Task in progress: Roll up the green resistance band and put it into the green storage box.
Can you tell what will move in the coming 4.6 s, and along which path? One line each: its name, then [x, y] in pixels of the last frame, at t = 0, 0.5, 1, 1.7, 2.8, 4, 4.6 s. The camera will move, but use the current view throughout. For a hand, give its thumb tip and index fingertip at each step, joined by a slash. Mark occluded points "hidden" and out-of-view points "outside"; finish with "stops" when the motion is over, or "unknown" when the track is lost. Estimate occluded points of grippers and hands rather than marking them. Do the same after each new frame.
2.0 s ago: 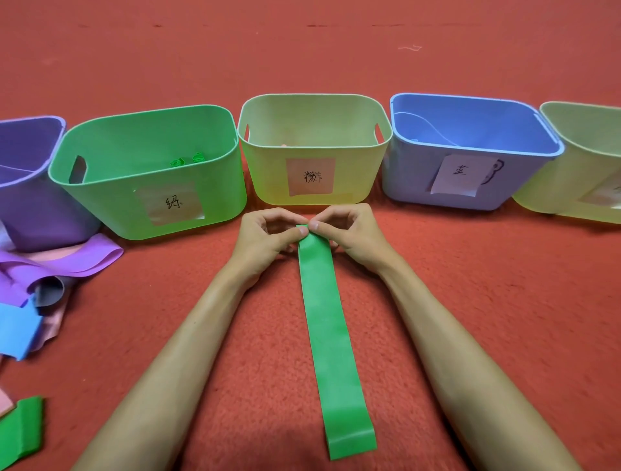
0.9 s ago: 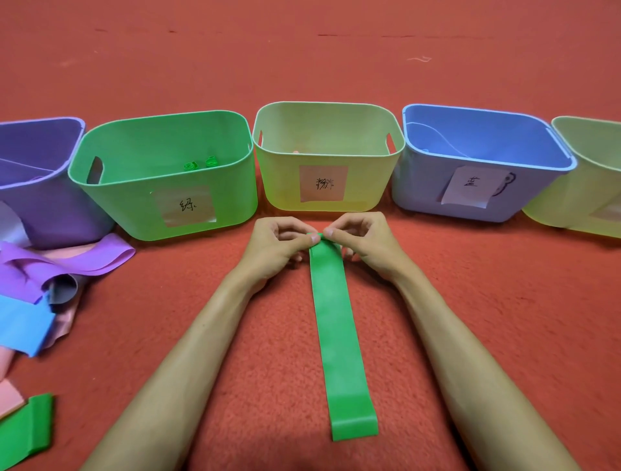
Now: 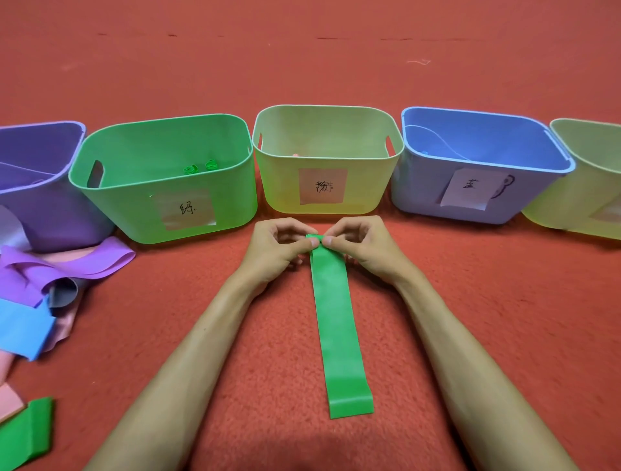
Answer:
green resistance band: [338, 324] [338, 319] [336, 316] [336, 316] [330, 300] [326, 285] [324, 281]

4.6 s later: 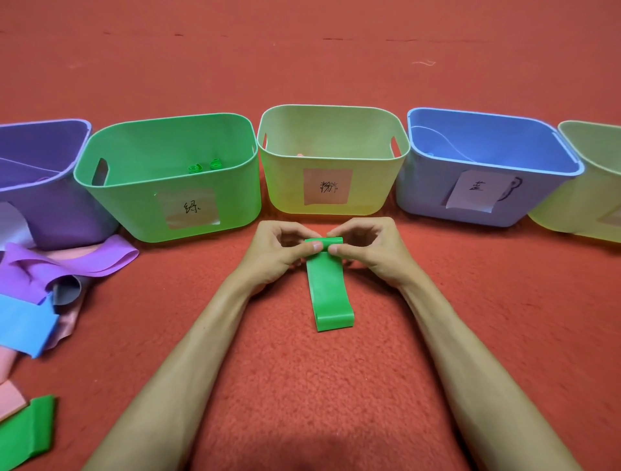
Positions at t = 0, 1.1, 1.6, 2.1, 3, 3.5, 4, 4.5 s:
green resistance band: [328, 283] [324, 269] [323, 265] [322, 261] [321, 249] [324, 245] [330, 239] [325, 238]
right hand: [331, 250]/[331, 237] [333, 244]/[329, 237] [332, 238]/[329, 241] [333, 248]/[329, 232] [334, 236]/[330, 234] [334, 238]/[332, 231] [332, 240]/[331, 236] [328, 241]/[329, 238]

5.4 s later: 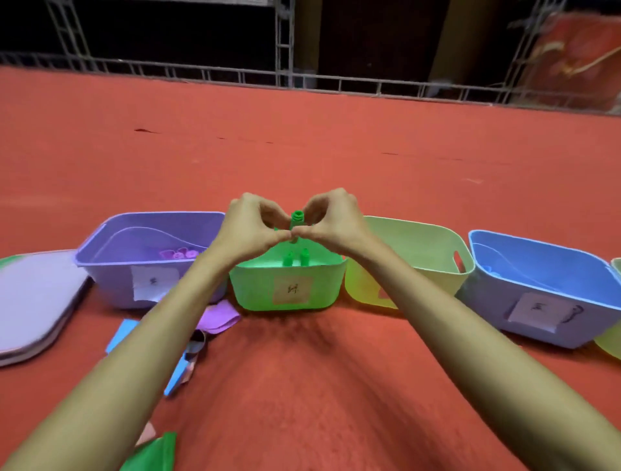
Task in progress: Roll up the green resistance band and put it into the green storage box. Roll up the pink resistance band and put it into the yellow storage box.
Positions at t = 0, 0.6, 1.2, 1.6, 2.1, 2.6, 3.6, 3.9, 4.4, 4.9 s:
green resistance band: [297, 221] [271, 261] [271, 256] stops
pink resistance band: [146, 432] [146, 432] [146, 432] [146, 432] [140, 407] [223, 311] [409, 432] [403, 439] [404, 438] [407, 448]
left hand: [294, 236]/[291, 228] [263, 256]/[262, 252] [248, 234]/[247, 238] [145, 377]/[148, 382] [140, 449]/[119, 449] [225, 293]/[226, 298] [396, 318]/[397, 315] [402, 332]/[402, 333] [395, 329]/[396, 324] [397, 317]/[403, 336]
right hand: [291, 232]/[302, 224] [275, 264]/[277, 251] [248, 234]/[263, 231] [135, 464]/[181, 451] [180, 444]/[191, 439] [248, 358]/[253, 301] outside [474, 419]/[498, 461] [400, 314]/[397, 331] [400, 318]/[399, 328]

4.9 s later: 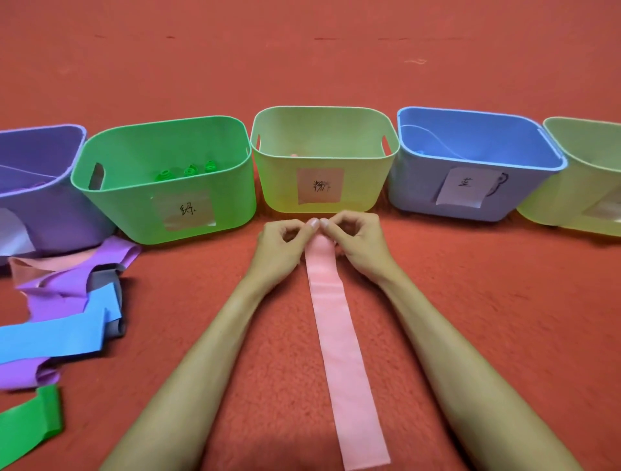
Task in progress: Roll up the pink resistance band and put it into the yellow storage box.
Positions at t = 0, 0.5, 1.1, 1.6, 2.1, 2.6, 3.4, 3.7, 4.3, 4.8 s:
pink resistance band: [339, 345] [340, 345] [340, 345] [340, 343] [338, 339] [341, 335] [341, 328] [340, 326] [339, 320] [337, 311]
left hand: [317, 220]/[323, 240] [315, 231]/[319, 237] [315, 236]/[317, 238] stops
right hand: [322, 222]/[322, 232] [323, 230]/[324, 229] [328, 236]/[327, 235] stops

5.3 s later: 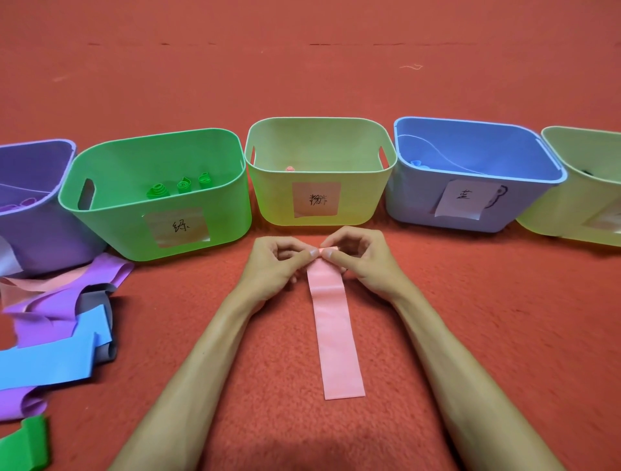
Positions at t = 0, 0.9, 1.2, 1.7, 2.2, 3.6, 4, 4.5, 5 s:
pink resistance band: [333, 322] [329, 309] [328, 305] [328, 296] [325, 287] [320, 273] [321, 270] [319, 267] [317, 259]

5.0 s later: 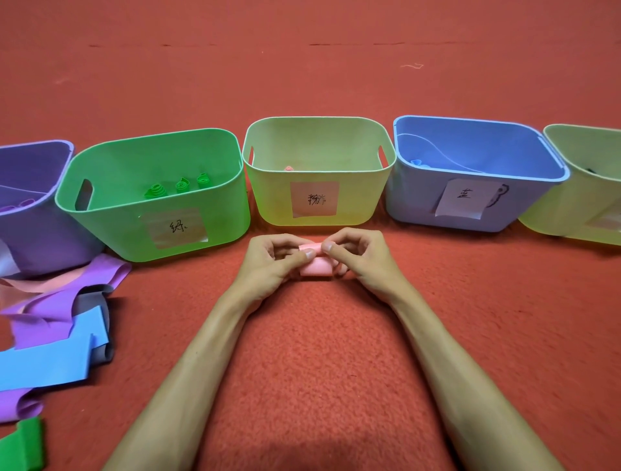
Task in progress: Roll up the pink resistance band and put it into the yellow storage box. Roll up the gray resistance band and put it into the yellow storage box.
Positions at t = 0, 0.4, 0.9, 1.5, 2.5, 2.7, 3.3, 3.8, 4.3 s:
pink resistance band: [316, 260] [318, 254] [316, 250] [317, 254] [303, 202] [293, 127] [310, 161] [306, 171] hidden
left hand: [311, 255]/[313, 248] [312, 247]/[314, 252] [317, 261]/[316, 245] [320, 266]/[316, 255] [311, 221]/[304, 211] [298, 148]/[299, 144] [307, 167]/[302, 157] [301, 170]/[298, 156] [118, 219]/[101, 241]
right hand: [326, 246]/[326, 250] [326, 250]/[325, 241] [324, 250]/[322, 247] [322, 261]/[325, 241] [309, 217]/[305, 202] [297, 137]/[300, 125] [317, 169]/[312, 160] [312, 176]/[308, 160] [162, 144]/[170, 175]

